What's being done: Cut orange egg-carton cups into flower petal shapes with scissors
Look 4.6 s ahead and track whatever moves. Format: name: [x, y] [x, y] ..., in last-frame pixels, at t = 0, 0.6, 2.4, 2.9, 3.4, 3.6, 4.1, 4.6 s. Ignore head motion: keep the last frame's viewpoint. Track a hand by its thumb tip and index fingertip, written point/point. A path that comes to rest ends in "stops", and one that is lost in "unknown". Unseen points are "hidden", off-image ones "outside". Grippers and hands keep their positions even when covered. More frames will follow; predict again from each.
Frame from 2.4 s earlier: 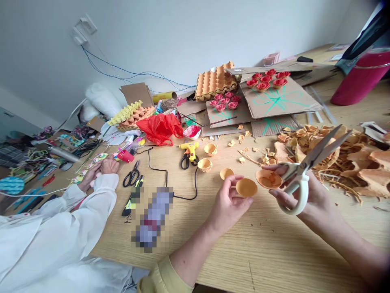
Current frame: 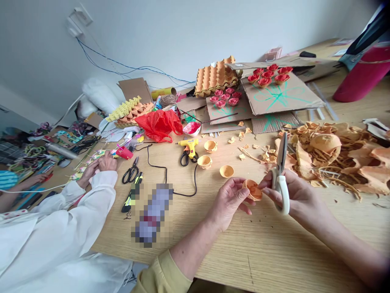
white-handled scissors: [280, 173] [267, 187] [279, 170] [280, 168] [279, 168] [282, 169] [275, 173] [283, 167]
orange egg-carton cup with red stain: [253, 190] [249, 187] [253, 188] [260, 195] [258, 194] [255, 188] [252, 185] [222, 159]
orange egg-carton cup: [251, 194] [246, 188] [251, 190] [254, 193] [256, 196] [254, 192] [252, 190] [226, 159]
left hand: [250, 189]/[248, 183] [254, 192]/[250, 179] [250, 192]/[250, 179] [259, 203]/[258, 184] [255, 196]/[258, 185] [248, 188]/[253, 179] [251, 191]/[251, 176] [230, 166]/[223, 151]
right hand: [263, 192]/[266, 184] [258, 199]/[264, 200] [260, 195]/[264, 181] [265, 188]/[267, 181] [265, 185]/[266, 179] [262, 193]/[264, 179] [257, 197]/[260, 181] [265, 186]/[266, 179]

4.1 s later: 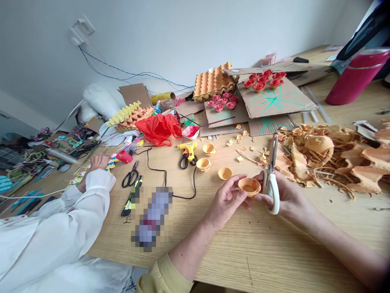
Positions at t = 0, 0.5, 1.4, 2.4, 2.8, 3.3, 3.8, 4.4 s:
white-handled scissors: [271, 174] [278, 168] [282, 167] [278, 168] [280, 167] [282, 165] [283, 168] [292, 163]
orange egg-carton cup with red stain: [249, 186] [220, 161] [227, 161] [227, 161] [227, 162] [246, 173] [257, 180] [249, 175]
orange egg-carton cup: [249, 191] [223, 162] [225, 163] hidden hidden hidden hidden hidden
orange egg-carton cup: [225, 173] [225, 173] [227, 173] [226, 160] [226, 162] [243, 170] hidden hidden
left hand: [248, 192]/[248, 178] [227, 168]/[220, 154] [226, 183]/[226, 180] [225, 167]/[226, 168] [227, 169]/[231, 158] [247, 180]/[247, 166] [248, 178]/[256, 173] [245, 186]/[251, 163]
right hand: [254, 197]/[257, 182] [262, 187]/[262, 180] [264, 184]/[265, 177] [262, 184]/[264, 178] [264, 182]/[264, 178] [265, 180]/[266, 177] [266, 186]/[266, 177] [270, 178]/[272, 173]

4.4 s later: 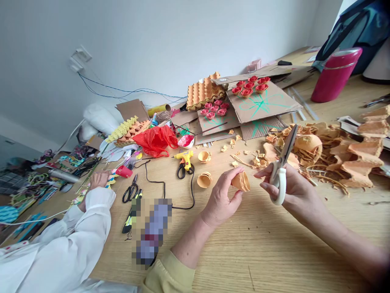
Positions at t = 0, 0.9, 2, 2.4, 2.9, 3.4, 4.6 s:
white-handled scissors: [281, 166] [261, 185] [254, 189] stops
orange egg-carton cup with red stain: [241, 181] [236, 179] [232, 178] [234, 179] [233, 179] stops
left hand: [240, 192]/[243, 169] [232, 181]/[237, 172] [233, 184]/[234, 170] [235, 184]/[237, 172] [235, 184]/[236, 171] [236, 187]/[233, 171] [239, 188]/[230, 170]
right hand: [261, 183]/[264, 177] [255, 197]/[263, 197] [255, 200]/[256, 192] [255, 201]/[257, 192] [258, 202]/[265, 201] [257, 203]/[270, 205] [258, 201]/[270, 206]

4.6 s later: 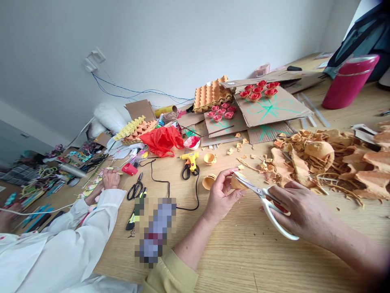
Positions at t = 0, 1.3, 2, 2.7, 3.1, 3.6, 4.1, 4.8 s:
white-handled scissors: [264, 195] [262, 195] [263, 195] [265, 192] [275, 180] [276, 178] [281, 174] [275, 177]
orange egg-carton cup with red stain: [238, 181] [237, 182] [238, 183] [235, 180] [239, 179] [258, 194] [260, 188] [260, 188]
orange egg-carton cup: hidden hidden hidden hidden [239, 176] [259, 191] [262, 186] [261, 187]
nested orange egg-carton cups: [208, 182] [208, 182] [208, 182] [208, 182] [208, 182] [208, 182] [213, 181] [210, 174]
left hand: [246, 191]/[237, 173] [246, 190]/[226, 167] [243, 190]/[227, 168] [237, 187]/[227, 170] [238, 184]/[236, 172] [251, 194]/[253, 186] [221, 186]/[213, 170] [213, 178]/[211, 162]
right hand: [265, 206]/[278, 212] [263, 206]/[276, 210] [263, 207]/[275, 211] [264, 201]/[278, 208] [268, 192]/[272, 199] [262, 199]/[263, 184] [265, 194]/[267, 181] [263, 194]/[273, 189]

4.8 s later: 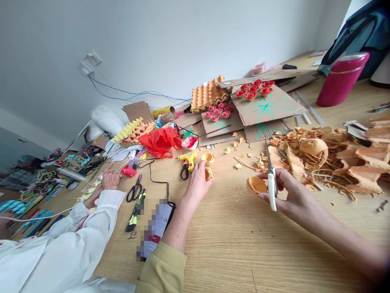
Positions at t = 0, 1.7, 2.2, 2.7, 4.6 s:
white-handled scissors: [271, 175] [282, 165] [293, 164] [309, 163] [277, 167]
orange egg-carton cup with red stain: [257, 186] [255, 188] [255, 188] [255, 188] [244, 188]
orange egg-carton cup: [257, 185] [255, 187] [255, 187] [255, 187] [244, 187]
right hand: [259, 192]/[269, 186] [268, 179]/[275, 174] unknown

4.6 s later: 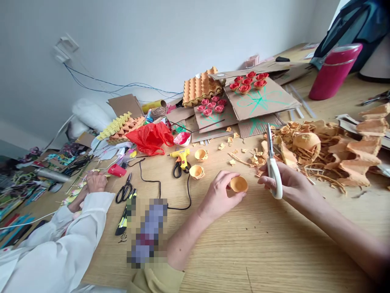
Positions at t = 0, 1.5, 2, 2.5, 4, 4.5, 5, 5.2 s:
white-handled scissors: [272, 163] [250, 175] [288, 157] hidden [248, 169] [237, 163] [245, 178] [249, 187]
orange egg-carton cup with red stain: [238, 185] [227, 186] [215, 175] [216, 174] [210, 183] stops
orange egg-carton cup: [238, 184] [231, 187] [219, 177] [220, 178] [220, 179] [211, 176] [220, 179] [219, 179]
left hand: [244, 194]/[242, 177] [240, 197]/[233, 180] [224, 184]/[219, 171] [226, 186]/[221, 172] [225, 184]/[223, 174] [218, 181]/[212, 169] [227, 188]/[218, 173] [225, 188]/[219, 174]
right hand: [260, 179]/[261, 175] [241, 194]/[243, 184] [275, 163]/[273, 166] unknown

